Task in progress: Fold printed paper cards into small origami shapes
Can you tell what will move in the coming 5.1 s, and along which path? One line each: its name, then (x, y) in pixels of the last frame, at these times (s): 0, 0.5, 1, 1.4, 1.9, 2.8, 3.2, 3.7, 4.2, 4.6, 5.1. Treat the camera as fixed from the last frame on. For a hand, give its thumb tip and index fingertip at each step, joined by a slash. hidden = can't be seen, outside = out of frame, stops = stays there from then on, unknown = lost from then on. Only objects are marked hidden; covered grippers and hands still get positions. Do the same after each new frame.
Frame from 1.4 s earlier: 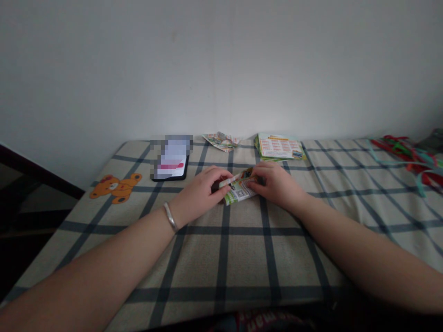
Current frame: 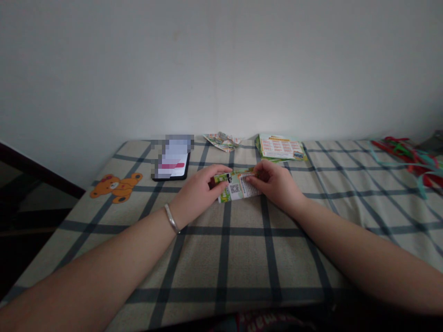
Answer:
left hand: (226, 183)/(231, 172) (224, 176)/(229, 168) (222, 175)/(228, 165) (226, 178)/(228, 169) (224, 177)/(224, 175) (224, 184)/(224, 183) (224, 184)/(224, 183) (222, 183)/(226, 182) (222, 190)/(227, 194) (226, 196)/(226, 193) (227, 198)/(224, 197)
right hand: (247, 180)/(255, 178) (246, 178)/(246, 171) (247, 179)/(243, 169) (248, 176)/(247, 168) (246, 180)/(246, 173) (246, 184)/(244, 180) (246, 184)/(245, 181) (246, 184)/(245, 179) (242, 190)/(238, 191) (240, 194)/(239, 190) (239, 195)/(239, 192)

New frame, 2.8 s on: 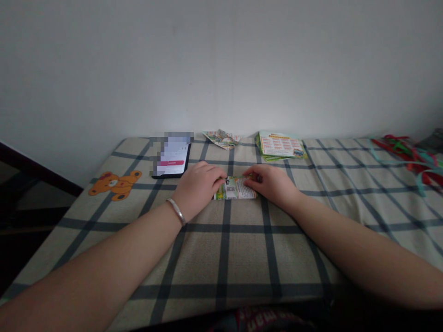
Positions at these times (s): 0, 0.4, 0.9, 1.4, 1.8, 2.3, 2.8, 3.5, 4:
left hand: (224, 182)/(224, 181) (224, 181)/(224, 181) (222, 180)/(226, 180) (222, 188)/(227, 191) (226, 193)/(226, 190) (227, 195)/(224, 194) (218, 195)/(220, 201) (217, 201)/(226, 205) (212, 198)/(224, 207)
right hand: (246, 182)/(244, 178) (246, 182)/(245, 179) (246, 182)/(245, 177) (243, 188)/(239, 188) (240, 192)/(240, 188) (239, 192)/(239, 190) (237, 201)/(238, 191) (239, 204)/(230, 201) (238, 207)/(230, 205)

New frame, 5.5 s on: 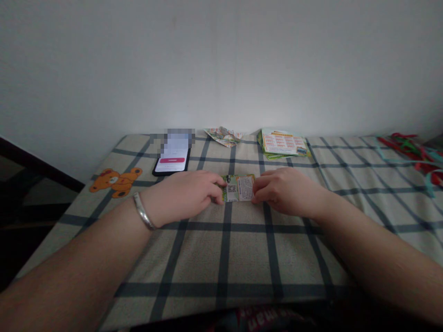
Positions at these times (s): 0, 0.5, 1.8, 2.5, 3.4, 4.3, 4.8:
printed paper card: (237, 189) (237, 188) (236, 191) (235, 183) (237, 184) (238, 176) (237, 184)
left hand: (210, 196)/(221, 206) (203, 198)/(218, 209) (223, 200)/(224, 196) (224, 188)/(225, 191) (233, 188)/(231, 193) (223, 179)/(223, 184) (228, 185)/(230, 189)
right hand: (266, 195)/(257, 207) (266, 194)/(260, 205) (249, 205)/(240, 196) (244, 191)/(244, 190) (247, 192)/(244, 193) (256, 182)/(252, 177) (244, 193)/(242, 194)

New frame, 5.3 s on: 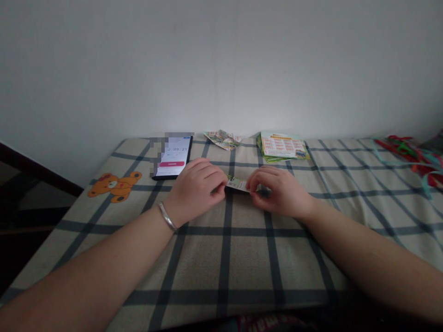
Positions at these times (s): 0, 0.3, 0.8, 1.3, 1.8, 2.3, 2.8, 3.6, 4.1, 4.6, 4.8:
printed paper card: (237, 184) (239, 183) (240, 185) (243, 186) (245, 192) (248, 197) (247, 202) (245, 202) (244, 202) (245, 200) (245, 196)
left hand: (221, 182)/(223, 187) (217, 181)/(219, 183) (229, 195)/(228, 190) (224, 192)/(228, 193) (226, 193)/(227, 192) (226, 198)/(234, 200) (228, 197)/(234, 200) (229, 194)/(230, 195) (233, 199)/(234, 196) (233, 199)/(233, 193) (231, 199)/(232, 189)
right hand: (255, 194)/(253, 194) (261, 195)/(258, 195) (258, 198)/(252, 196) (264, 195)/(256, 196) (267, 205)/(262, 209) (275, 210)/(260, 211) (257, 206)/(253, 206) (247, 195)/(247, 194) (246, 194)/(246, 193) (248, 193)/(246, 191) (249, 188)/(249, 187)

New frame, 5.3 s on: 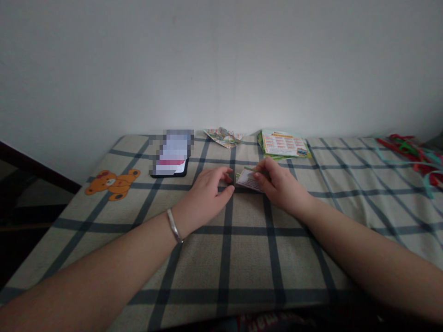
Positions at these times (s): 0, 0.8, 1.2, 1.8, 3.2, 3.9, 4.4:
printed paper card: (248, 180) (238, 182) (243, 184) (247, 183) (244, 185) stops
left hand: (230, 187)/(232, 171) (227, 184)/(229, 170) (234, 187)/(238, 181) (235, 185)/(237, 178) (239, 182)/(235, 181) (236, 178)/(236, 177) (232, 176)/(233, 166)
right hand: (255, 176)/(258, 176) (248, 191)/(249, 192) (250, 181)/(252, 182) (252, 175)/(257, 176) (248, 180)/(257, 178) (246, 183)/(252, 172) (246, 180)/(250, 171)

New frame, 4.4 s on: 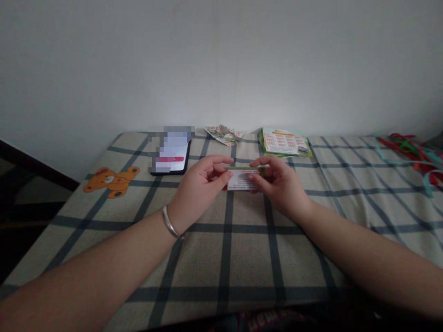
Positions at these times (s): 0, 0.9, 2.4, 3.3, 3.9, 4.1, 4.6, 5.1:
printed paper card: (244, 180) (241, 178) (239, 186) (239, 187) (239, 188) (239, 187) (239, 187) (232, 189)
left hand: (233, 174)/(234, 164) (229, 170)/(229, 164) (226, 179)/(230, 179) (227, 181)/(230, 181) (231, 188)/(228, 189) (231, 190)/(228, 190) (231, 188)/(227, 191) (226, 189)/(226, 189)
right hand: (247, 177)/(251, 169) (249, 174)/(257, 168) (246, 181)/(249, 180) (247, 181)/(246, 180) (247, 181)/(247, 181) (247, 181)/(247, 182) (247, 181)/(244, 182) (242, 197)/(234, 198)

